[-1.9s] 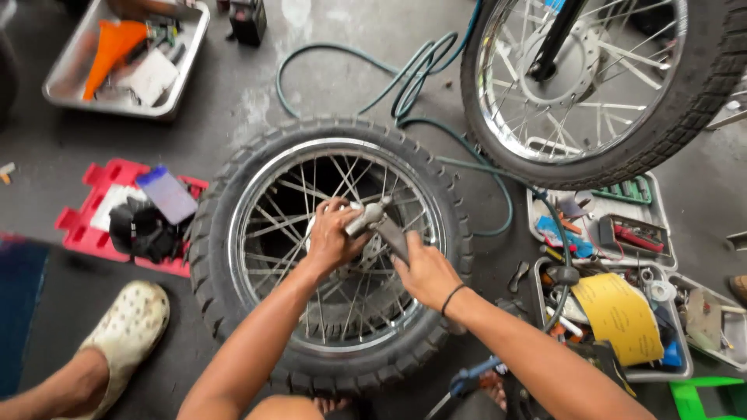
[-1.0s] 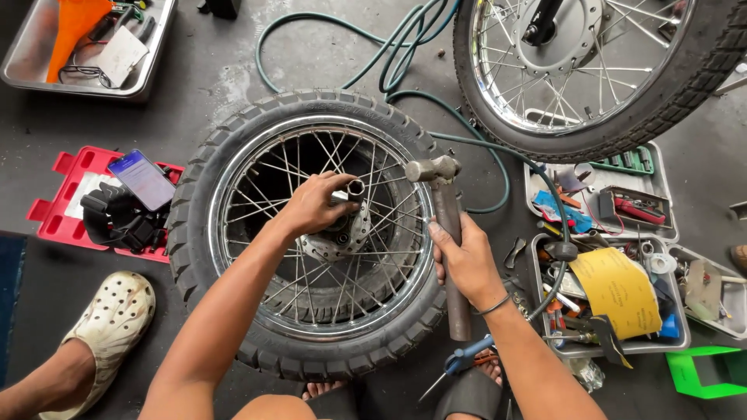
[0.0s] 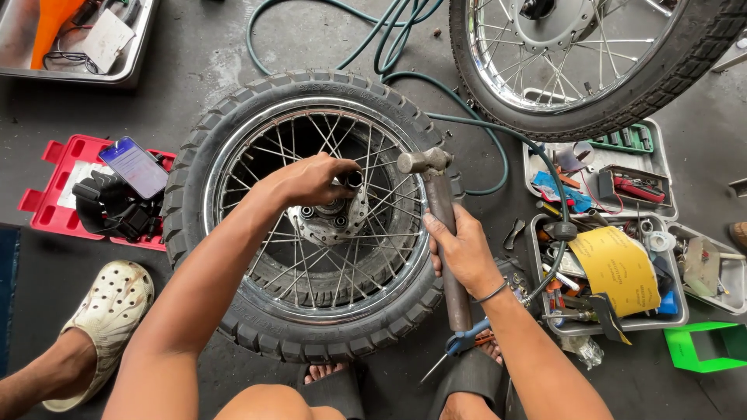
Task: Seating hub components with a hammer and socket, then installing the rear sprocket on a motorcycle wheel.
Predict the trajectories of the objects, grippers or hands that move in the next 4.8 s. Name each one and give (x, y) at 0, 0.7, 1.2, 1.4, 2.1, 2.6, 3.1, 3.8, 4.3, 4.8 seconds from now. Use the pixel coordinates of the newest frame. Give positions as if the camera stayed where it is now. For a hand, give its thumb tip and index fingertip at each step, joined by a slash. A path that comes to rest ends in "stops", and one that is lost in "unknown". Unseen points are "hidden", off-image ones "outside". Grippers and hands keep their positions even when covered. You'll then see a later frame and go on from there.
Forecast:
ball-peen hammer with metal handle: (442, 215) (403, 210) (384, 199) (433, 215) (512, 350) (509, 352) (505, 350) (466, 277) (370, 211) (343, 221)
steel socket: (353, 181) (340, 187) (347, 168) (349, 159) (323, 180) (305, 219) (306, 218) (299, 218) (292, 224) hidden
left hand: (351, 198)/(358, 183) (353, 200)/(355, 182) (348, 198)/(348, 183) (356, 180)/(357, 159) (330, 199)/(332, 169) (316, 233)/(309, 203) (316, 234)/(309, 204) (311, 233)/(303, 204) (309, 232)/(298, 215) (317, 230)/(300, 219)
right hand: (427, 216)/(425, 220) (391, 220)/(405, 220) (381, 223)/(398, 215) (434, 248)/(449, 234) (519, 370)/(528, 362) (518, 372)/(527, 367) (515, 371)/(523, 367) (471, 299)/(481, 289) (376, 234)/(380, 212) (352, 242)/(361, 224)

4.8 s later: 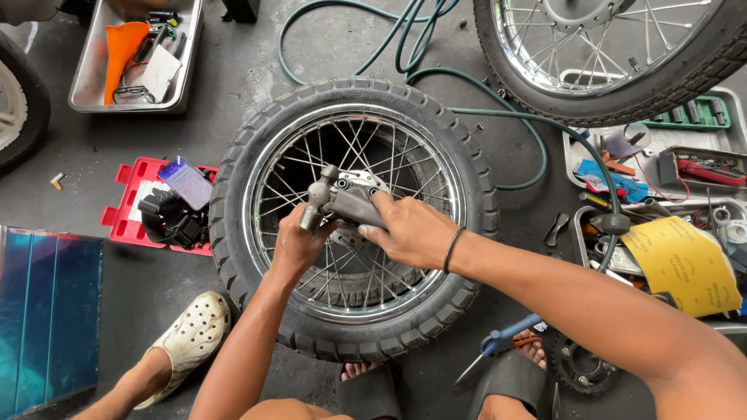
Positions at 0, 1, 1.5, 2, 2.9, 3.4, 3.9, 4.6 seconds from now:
ball-peen hammer with metal handle: (361, 211) (362, 222) (362, 225) (355, 233) (420, 210) (416, 213) (398, 217) (373, 216)
steel socket: hidden hidden hidden hidden (322, 223) (323, 222) (324, 223) (309, 234)
right hand: (369, 230)/(380, 213) (370, 243)/(381, 227) (370, 247)/(383, 230) (368, 250)/(381, 234) (414, 222)/(422, 229) (413, 224)/(419, 227) (393, 236)/(402, 228) (378, 241)/(394, 226)

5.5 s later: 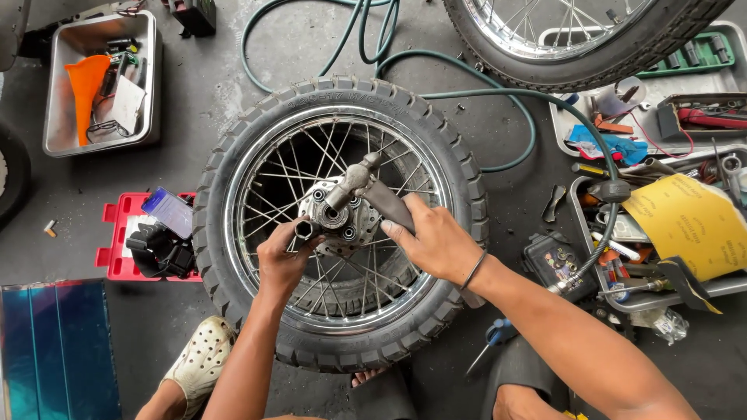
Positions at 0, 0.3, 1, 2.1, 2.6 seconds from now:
ball-peen hammer with metal handle: (391, 207) (381, 212) (368, 216) (388, 198) (385, 208)
right hand: (389, 227)/(400, 217) (378, 231)/(392, 224) (369, 236)/(383, 228) (376, 213)/(393, 212) (378, 223)/(395, 222)

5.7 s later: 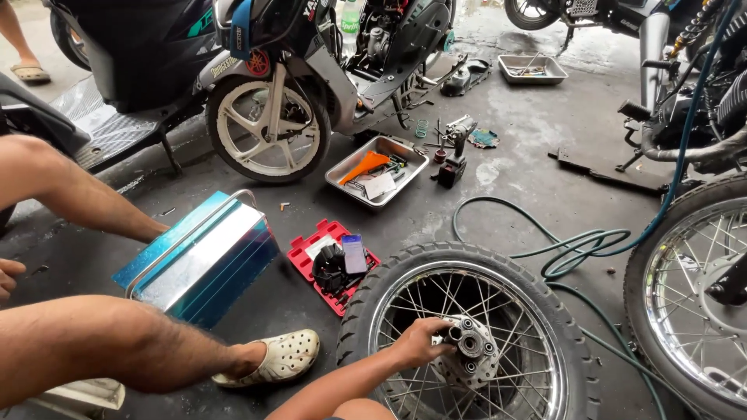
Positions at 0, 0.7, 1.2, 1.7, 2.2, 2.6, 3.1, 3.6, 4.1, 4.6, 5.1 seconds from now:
ball-peen hammer with metal handle: hidden outside outside outside outside (576, 393) (484, 324) (493, 316) (611, 290) (535, 331) (520, 358)
steel socket: (453, 335) (442, 279) (456, 305) (455, 303) (455, 303) (455, 303) (449, 308) (445, 306) (456, 310) (461, 314) (461, 318)
left hand: (452, 352)/(455, 328) (441, 296)/(448, 277) (454, 318)/(465, 300) (454, 316)/(464, 301) (451, 315)/(464, 304) (456, 317)/(464, 299) (459, 316)/(463, 300) (453, 314)/(458, 300) (442, 319)/(465, 285) (478, 328)/(460, 287) (468, 334)/(460, 297)

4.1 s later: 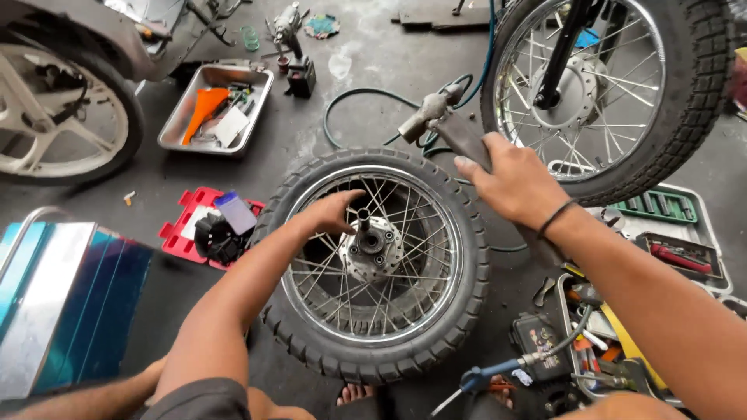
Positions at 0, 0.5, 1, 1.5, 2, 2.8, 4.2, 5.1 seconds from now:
ball-peen hammer with metal handle: (470, 149) (426, 212) (424, 239) (422, 229) (406, 241) (398, 238) (437, 228) (429, 231)
left hand: (354, 233)/(364, 192) (386, 228)/(359, 197) (378, 237)/(360, 207) (376, 239)/(368, 215) (375, 240)/(371, 220) (372, 240)/(371, 218) stops
right hand: (463, 166)/(481, 158) (409, 216)/(420, 222) (414, 249)/(419, 248) (412, 242)/(419, 236) (399, 251)/(410, 245) (391, 253)/(405, 247) (426, 224)/(424, 230) (420, 226)/(418, 234)

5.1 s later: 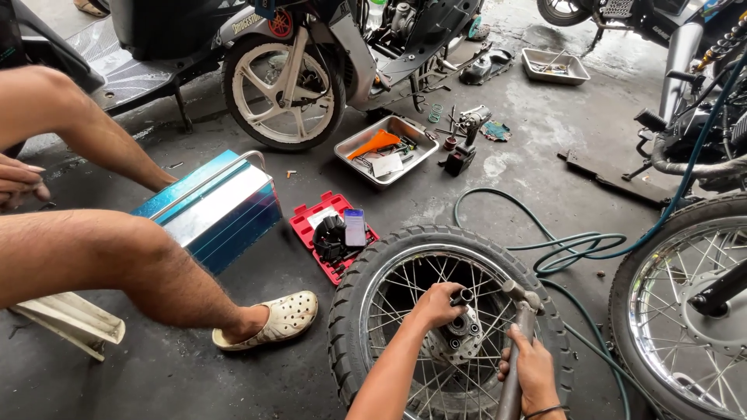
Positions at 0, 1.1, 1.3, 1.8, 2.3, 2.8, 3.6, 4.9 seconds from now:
ball-peen hammer with metal handle: (522, 338) (519, 335) (625, 311) (523, 350) (524, 343) (500, 341) (514, 338) (506, 331)
steel socket: (465, 297) (464, 292) (463, 295) (458, 303) (454, 299) (448, 297) (456, 292) (459, 291)
right hand: (516, 328)/(508, 335) (512, 319)/(507, 327) (625, 294)/(603, 289) (510, 344)/(508, 346) (512, 339)/(510, 342) (485, 339)/(492, 343) (499, 329)/(504, 339) (493, 327)/(496, 338)

